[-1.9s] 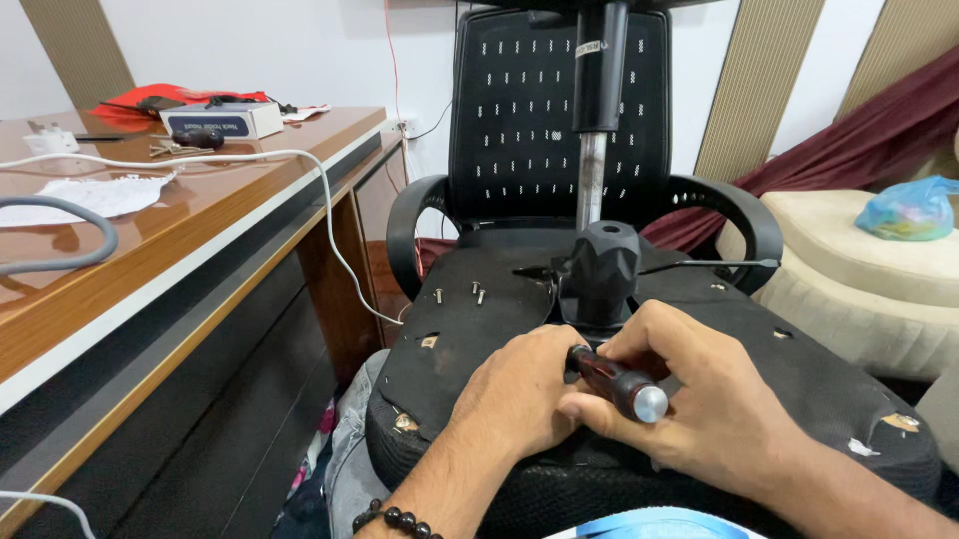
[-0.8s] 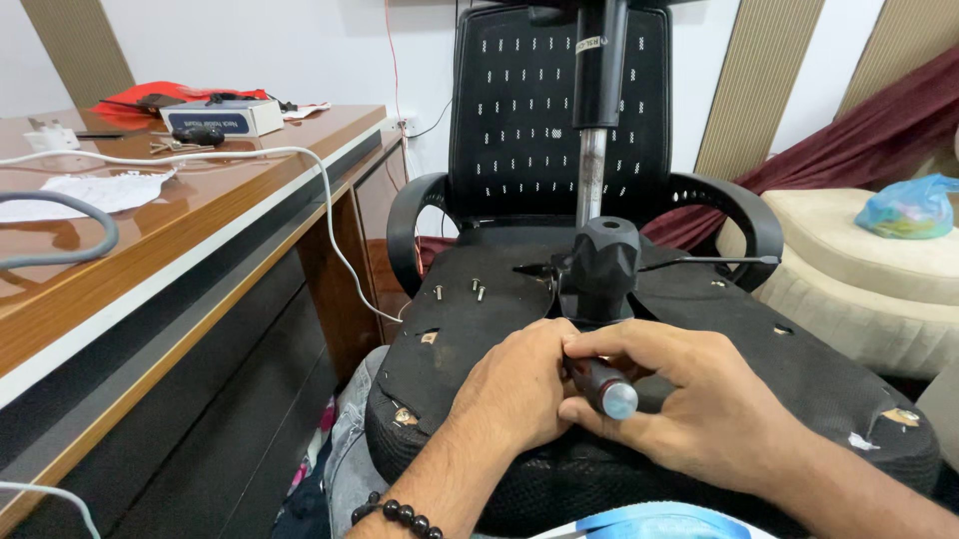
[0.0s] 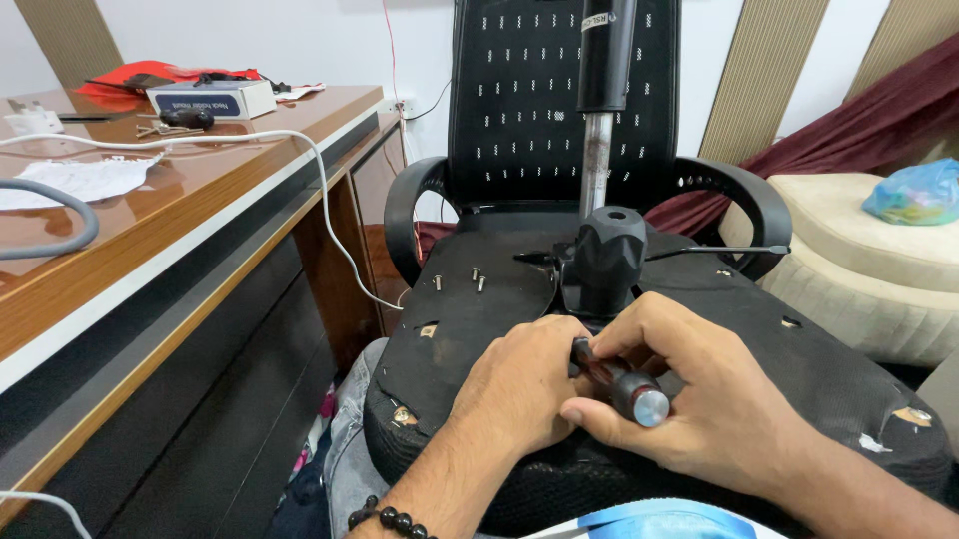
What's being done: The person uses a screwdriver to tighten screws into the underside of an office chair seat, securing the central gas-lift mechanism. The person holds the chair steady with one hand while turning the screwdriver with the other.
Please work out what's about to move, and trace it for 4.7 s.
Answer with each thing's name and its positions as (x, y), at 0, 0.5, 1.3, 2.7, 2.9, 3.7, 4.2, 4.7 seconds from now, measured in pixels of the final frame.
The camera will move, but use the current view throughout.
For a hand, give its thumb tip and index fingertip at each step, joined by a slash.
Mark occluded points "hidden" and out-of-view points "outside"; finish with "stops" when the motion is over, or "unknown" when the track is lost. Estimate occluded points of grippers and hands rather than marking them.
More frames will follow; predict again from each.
right hand: (577, 413)/(599, 355) (578, 431)/(575, 372) (599, 419)/(580, 369) (580, 416)/(592, 351) (589, 427)/(570, 370) (586, 416)/(585, 353) (606, 403)/(582, 344) (594, 411)/(580, 354)

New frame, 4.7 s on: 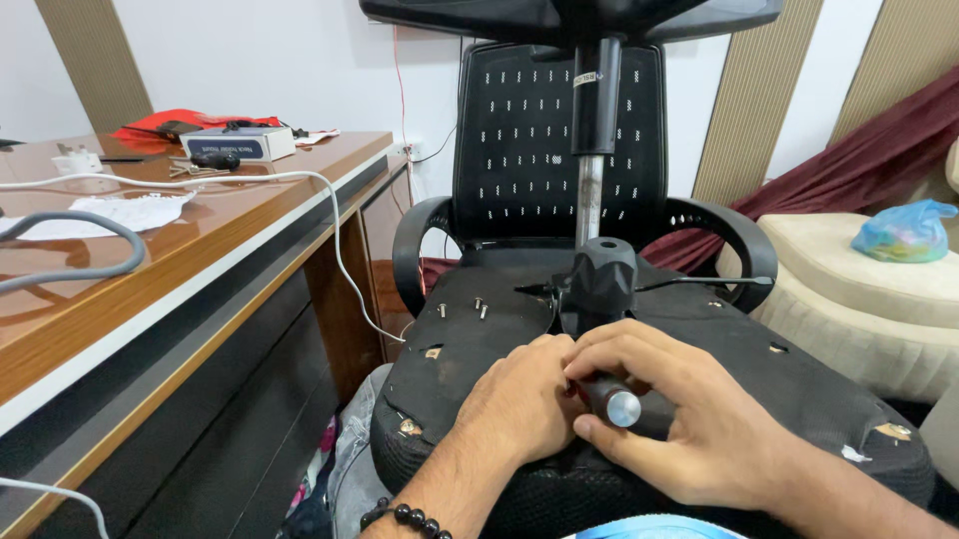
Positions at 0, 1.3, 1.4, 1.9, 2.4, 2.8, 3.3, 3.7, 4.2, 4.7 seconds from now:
red and black screwdriver: (599, 392) (603, 393) (607, 391) (601, 402) (610, 401) (603, 402) (617, 346) (602, 361) (681, 289) (628, 308)
left hand: (585, 401)/(577, 375) (582, 408)/(580, 377) (578, 408)/(567, 382) (587, 398)/(582, 377) (588, 401)/(574, 388) (583, 393)/(579, 373) (580, 380)/(581, 338) (580, 390)/(581, 361) (598, 386)/(555, 339) (561, 372)/(544, 343)
right hand: (588, 429)/(574, 374) (582, 426)/(570, 370) (586, 427)/(591, 369) (590, 434)/(564, 381) (572, 437)/(569, 370) (575, 431)/(584, 371) (581, 378)/(576, 333) (566, 391)/(584, 341) (656, 274)/(650, 290) (610, 310)/(598, 309)

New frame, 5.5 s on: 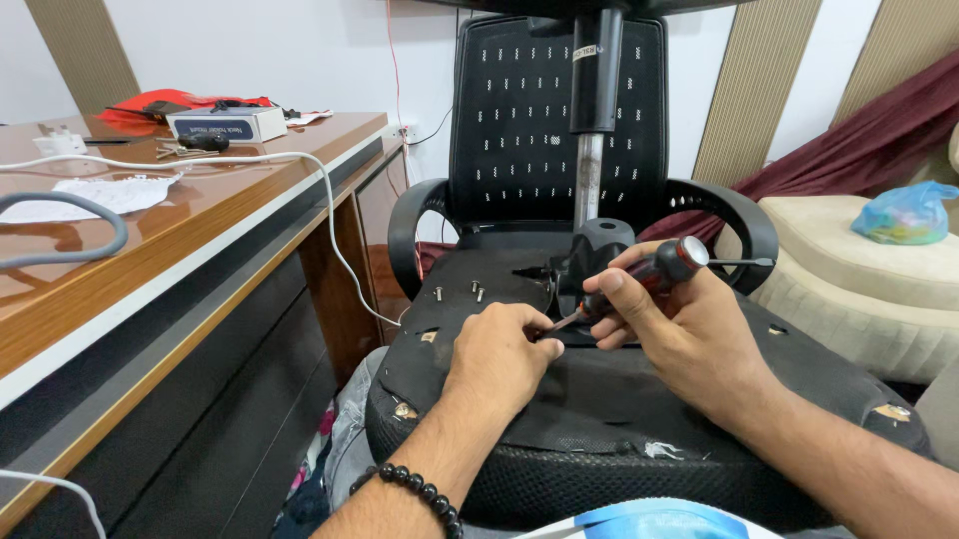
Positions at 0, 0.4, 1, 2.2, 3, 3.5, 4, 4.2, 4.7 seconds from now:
red and black screwdriver: (632, 280) (589, 237) (552, 233) (571, 242) (752, 272) (703, 333) (680, 324) (680, 331) (691, 328)
left hand: (557, 347)/(551, 333) (553, 330)/(546, 328) (547, 313)/(548, 321) (545, 328)/(542, 325) (606, 362)/(578, 343) (659, 356)/(657, 315) (657, 343)/(652, 331) (654, 349)/(656, 321) (643, 351)/(662, 303)
right hand: (614, 279)/(607, 276) (576, 256)/(569, 212) (535, 276)/(537, 258) (541, 278)/(563, 274) (706, 285)/(702, 278) (668, 347)/(659, 324) (677, 354)/(666, 297) (665, 352)/(672, 306) (679, 359)/(676, 306)

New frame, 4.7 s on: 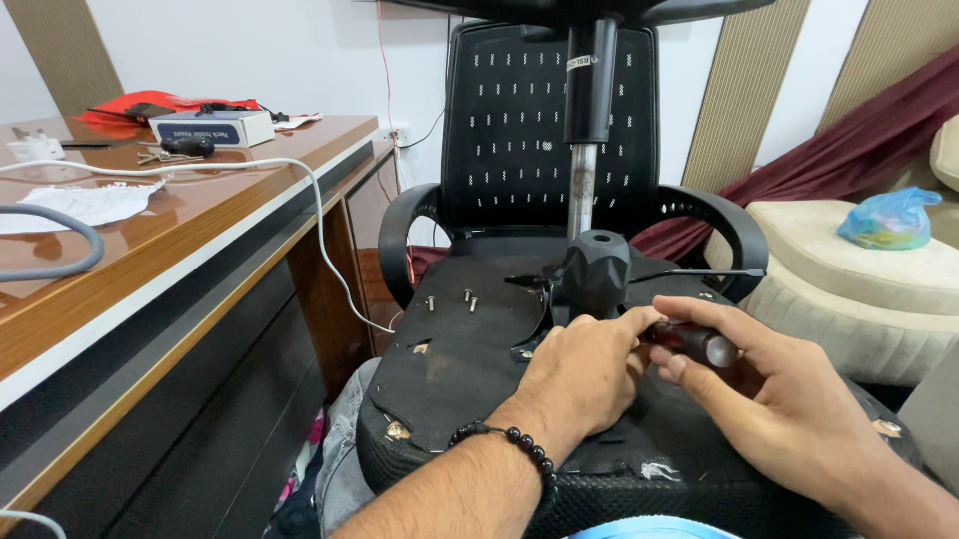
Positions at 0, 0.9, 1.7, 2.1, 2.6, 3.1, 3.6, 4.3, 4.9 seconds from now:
red and black screwdriver: (683, 338) (700, 317) (697, 320) (681, 324) (709, 362) (685, 376) (685, 354) (693, 359) (701, 345)
left hand: (635, 362)/(654, 313) (674, 377)/(645, 313) (672, 376)/(639, 367) (668, 372)/(626, 331) (677, 378)/(682, 331) (673, 392)/(669, 346) (676, 380)/(680, 337) (664, 371)/(649, 327) (644, 335)/(664, 362)
right hand: (671, 370)/(668, 316) (704, 338)/(706, 303) (695, 335)/(713, 309) (691, 356)/(693, 311) (671, 349)/(708, 349) (668, 396)/(667, 344) (695, 362)/(690, 347) (692, 337)/(676, 355) (717, 328)/(706, 364)

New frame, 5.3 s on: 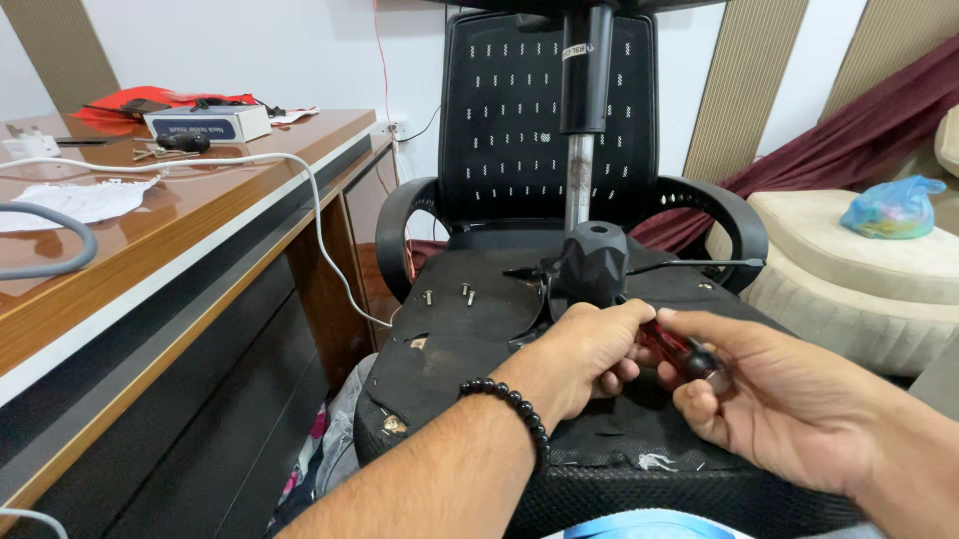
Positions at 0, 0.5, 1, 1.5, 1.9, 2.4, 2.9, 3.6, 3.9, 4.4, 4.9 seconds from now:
red and black screwdriver: (677, 350) (676, 342) (695, 338) (742, 356) (685, 337) (692, 334) (692, 351) (692, 353) (686, 350) stops
left hand: (647, 309)/(647, 347) (666, 304)/(657, 363) (661, 308)/(661, 362) (671, 325)/(676, 356) (655, 314)/(655, 346) (654, 305)/(659, 360) (671, 309)/(653, 372) (663, 311)/(654, 374) (657, 307)/(650, 367) (665, 310)/(658, 365) (644, 305)/(652, 365)
right hand: (676, 315)/(664, 351) (690, 313)/(656, 363) (697, 313)/(681, 341) (727, 323)/(699, 322) (715, 325)/(668, 349) (696, 316)/(666, 353) (692, 316)/(679, 351) (696, 315)/(673, 342) (698, 322)/(670, 352) (704, 336)/(672, 355) (710, 335)/(673, 361)

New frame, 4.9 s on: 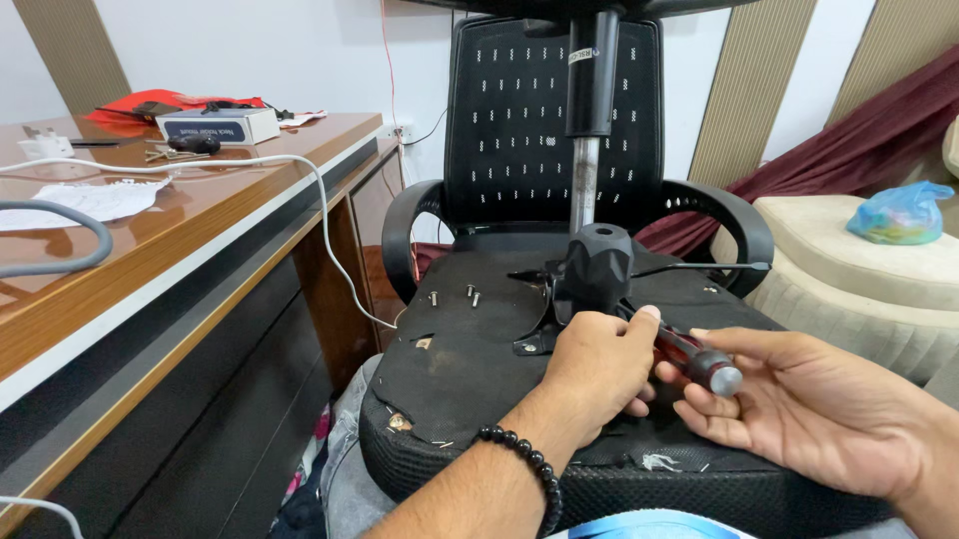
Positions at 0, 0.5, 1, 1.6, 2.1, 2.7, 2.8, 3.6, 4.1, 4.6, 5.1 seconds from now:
red and black screwdriver: (689, 356) (680, 364) (683, 356) (695, 347) (698, 346) (703, 335) (701, 341) (721, 349) (720, 355) (790, 268) (699, 314)
left hand: (652, 307)/(659, 368) (648, 311)/(649, 370) (650, 311)/(651, 367) (655, 317)/(669, 367) (655, 318)/(655, 370) (661, 313)/(661, 361) (661, 312)/(663, 364) (671, 311)/(654, 376) (609, 305)/(628, 338) (587, 292)/(614, 343) (593, 343)/(598, 324)
right hand: (717, 338)/(680, 364) (679, 329)/(653, 360) (699, 325)/(670, 360) (709, 321)/(686, 358) (718, 321)/(680, 345) (717, 320)/(684, 336) (708, 301)/(688, 348) (741, 327)/(681, 370) (746, 330)/(694, 360) (829, 236)/(786, 257) (681, 323)/(675, 319)

